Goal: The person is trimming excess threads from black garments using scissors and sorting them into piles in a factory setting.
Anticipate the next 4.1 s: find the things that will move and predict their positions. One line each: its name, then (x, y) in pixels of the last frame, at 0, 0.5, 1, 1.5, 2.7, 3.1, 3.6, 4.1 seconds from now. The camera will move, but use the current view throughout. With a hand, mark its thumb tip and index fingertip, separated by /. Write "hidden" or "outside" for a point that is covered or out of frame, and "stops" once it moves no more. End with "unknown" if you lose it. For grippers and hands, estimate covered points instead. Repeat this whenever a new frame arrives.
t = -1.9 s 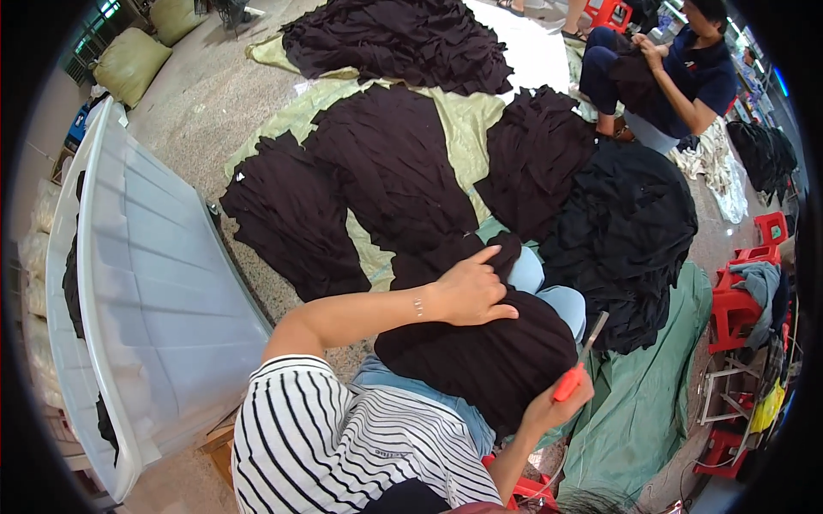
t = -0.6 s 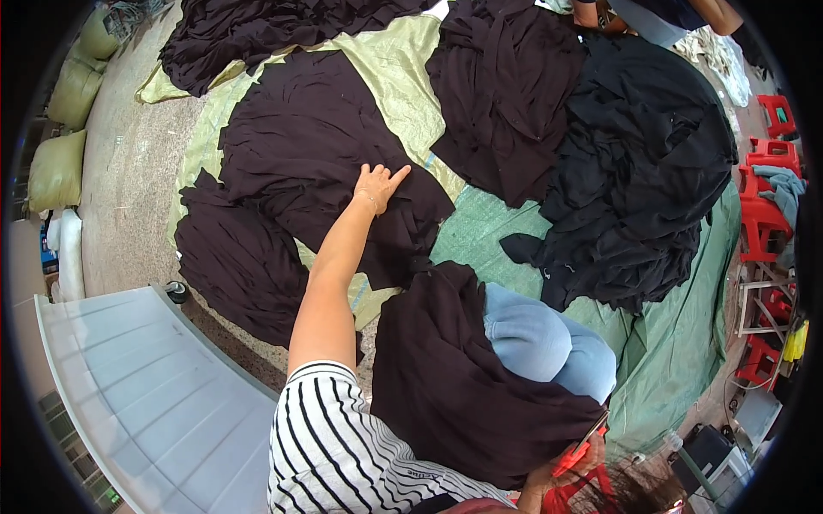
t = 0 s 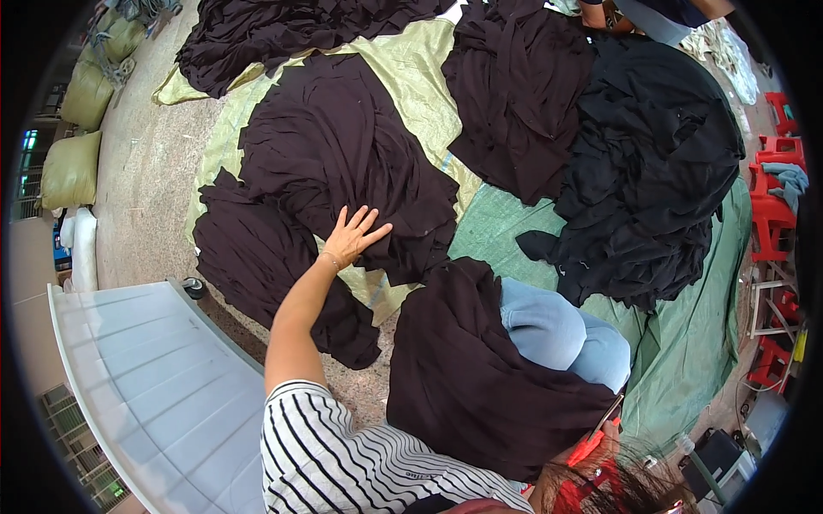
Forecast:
red air blow gun with metal nozzle: (585, 448) (581, 451) (581, 439) (583, 431) (633, 460) (618, 488) (634, 415) (643, 365)
dark maroon buttoned shirt: (350, 164) (357, 159) (356, 166) (278, 141) hidden (516, 399) (546, 410) (548, 397)
left hand: (359, 245)/(384, 223) (417, 197)/(434, 190) (392, 211)/(410, 197) (200, 175)/(208, 154) unknown
right hand: (593, 434)/(608, 424) (589, 436)/(606, 422) (587, 427)/(604, 414) (587, 422)/(604, 413) (638, 454)/(650, 448) (620, 481)/(628, 484) (630, 412)/(646, 404) (629, 374)/(649, 349)

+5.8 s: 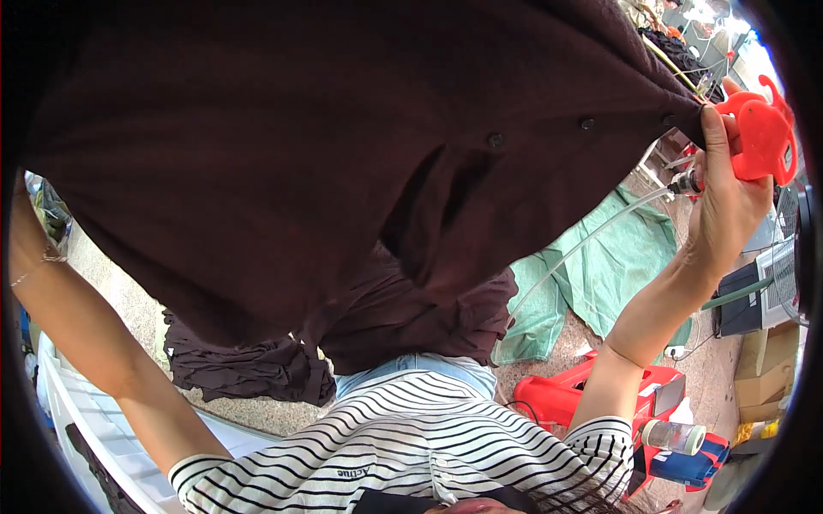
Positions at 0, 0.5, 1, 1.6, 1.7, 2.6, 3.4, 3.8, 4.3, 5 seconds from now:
red air blow gun with metal nozzle: (761, 136) (687, 129) (507, 213) (511, 305) (500, 315) (526, 310) (503, 311) (510, 310) (511, 314) (502, 302)
dark maroon buttoned shirt: (341, 148) (322, 212) (391, 292) (386, 314) (385, 319) (392, 312) stops
right hand: (705, 108)/(723, 105) (645, 140)/(660, 115) (497, 221)/(503, 205) (497, 318)/(512, 299) (494, 330)/(508, 311) (515, 322)/(530, 306) (500, 325)/(522, 312) (506, 324)/(524, 309) (503, 329)/(523, 312) (491, 316)/(513, 305)

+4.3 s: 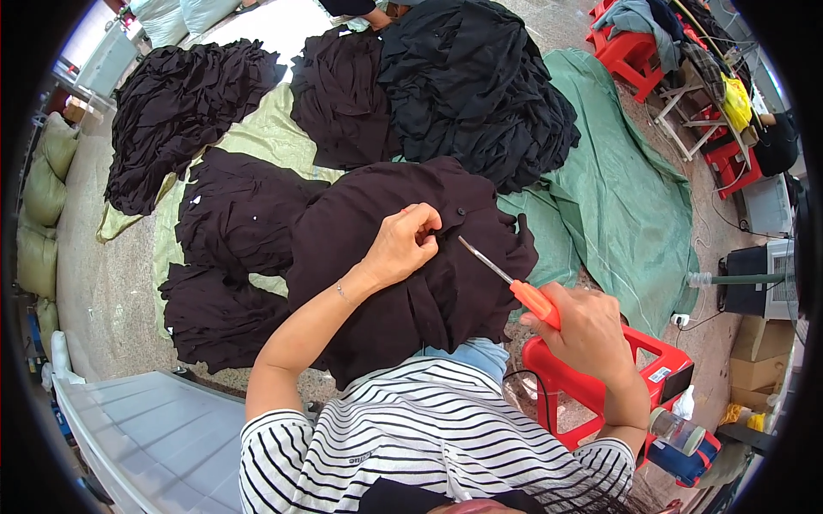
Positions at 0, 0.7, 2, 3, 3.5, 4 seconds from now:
red air blow gun with metal nozzle: (535, 302) (525, 287) (498, 353) (520, 340) (592, 310) (591, 302)
dark maroon buttoned shirt: (395, 296) (391, 293) (378, 303) (387, 301) (399, 273) (393, 255)
left hand: (430, 237)/(433, 225) (427, 226)/(430, 207) (415, 259)/(391, 258) (428, 259)/(433, 265) (443, 198)/(427, 153) (479, 295)/(499, 243)
right hand: (524, 320)/(549, 301) (512, 304)/(537, 290) (479, 372)/(501, 345) (502, 351)/(527, 337) (565, 309)/(583, 295) (575, 296)/(587, 287)

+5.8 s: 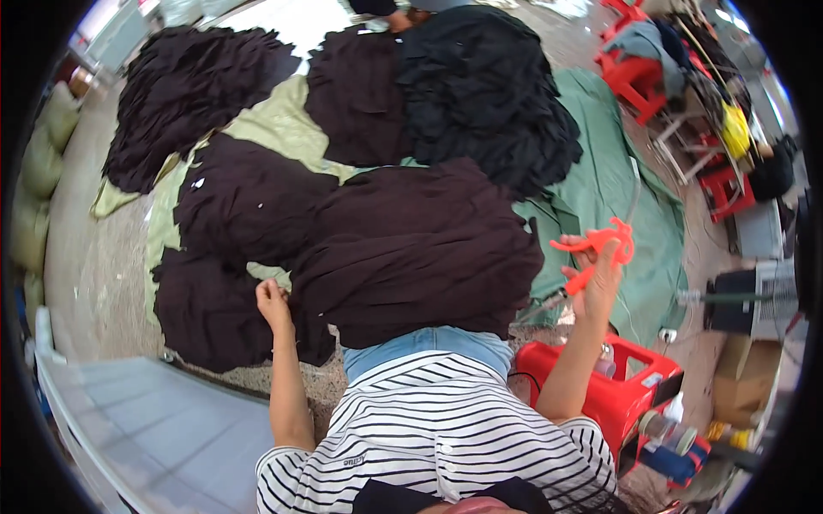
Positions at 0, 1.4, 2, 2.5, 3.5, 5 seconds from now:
red air blow gun with metal nozzle: (607, 244) (714, 346) (716, 266) (542, 176) (530, 299) (540, 268)
dark maroon buttoned shirt: (418, 254) (535, 284) (491, 353) (417, 248) (423, 277) (421, 260)
left hand: (270, 279)/(274, 280) (463, 319)/(467, 267) (307, 447)/(326, 412) (360, 196)/(349, 179) (434, 236)/(435, 229) (462, 208)/(460, 198)
right hand: (611, 236)/(591, 231) (685, 325)/(711, 310) (689, 245)/(719, 224) (525, 185)/(535, 157) (516, 307)/(539, 298) (527, 275)/(560, 282)

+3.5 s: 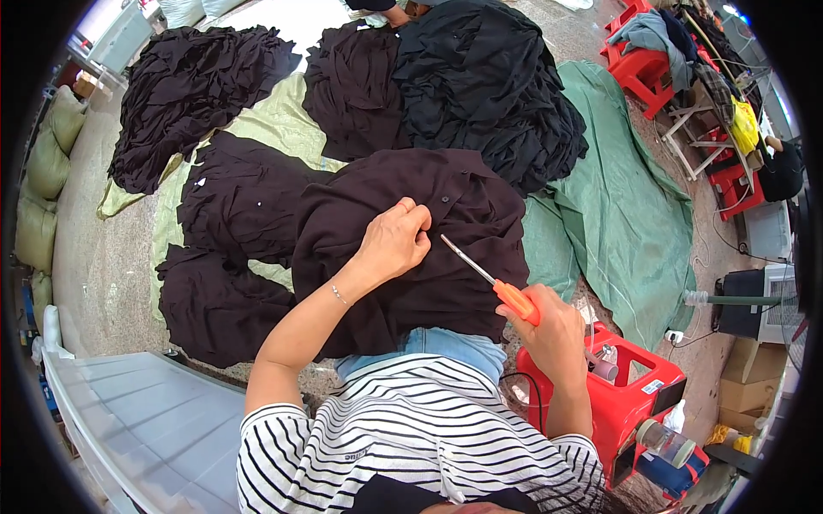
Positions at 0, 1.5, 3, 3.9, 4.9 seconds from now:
red air blow gun with metal nozzle: (517, 302) (527, 269) (453, 328) (455, 319) (442, 307)
dark maroon buttoned shirt: (411, 276) (411, 259) (397, 252) stops
left hand: (421, 235)/(421, 228) (449, 206)/(448, 196) (367, 200)/(377, 192) (366, 210)/(374, 202) (376, 205)/(383, 200)
right hand: (501, 310)/(526, 301) (514, 277)/(550, 284) (447, 352)/(425, 335) (461, 339)/(431, 341) (442, 328)/(418, 322)

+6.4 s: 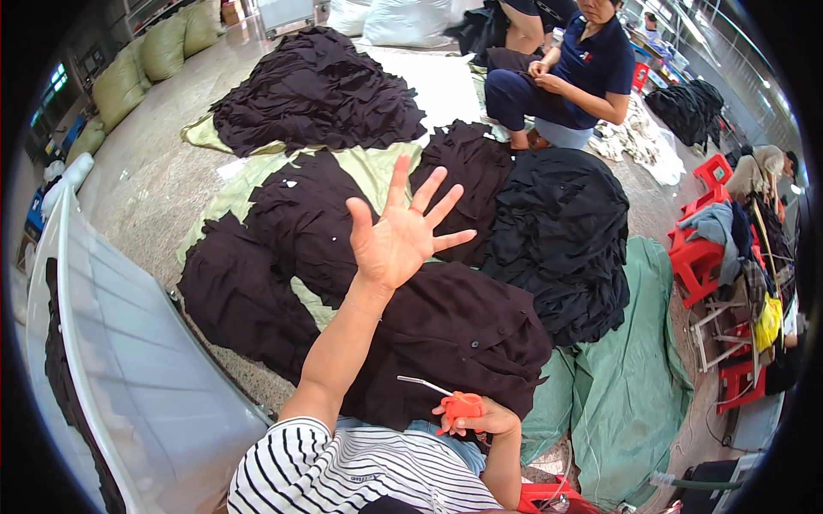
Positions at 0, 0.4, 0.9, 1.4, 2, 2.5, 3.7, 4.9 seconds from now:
red air blow gun with metal nozzle: (462, 407) (575, 329) (500, 351) stops
left hand: (349, 200)/(407, 154) (381, 185)/(404, 124) (411, 264)/(445, 247) (404, 231)/(445, 224) (412, 85)/(495, 88) (463, 273)/(467, 289) (411, 248)/(437, 237) (400, 238)/(433, 229)
right hand: (455, 422)/(436, 407) (553, 331)/(557, 311) (483, 359)/(476, 342) (507, 365)/(480, 352) stops

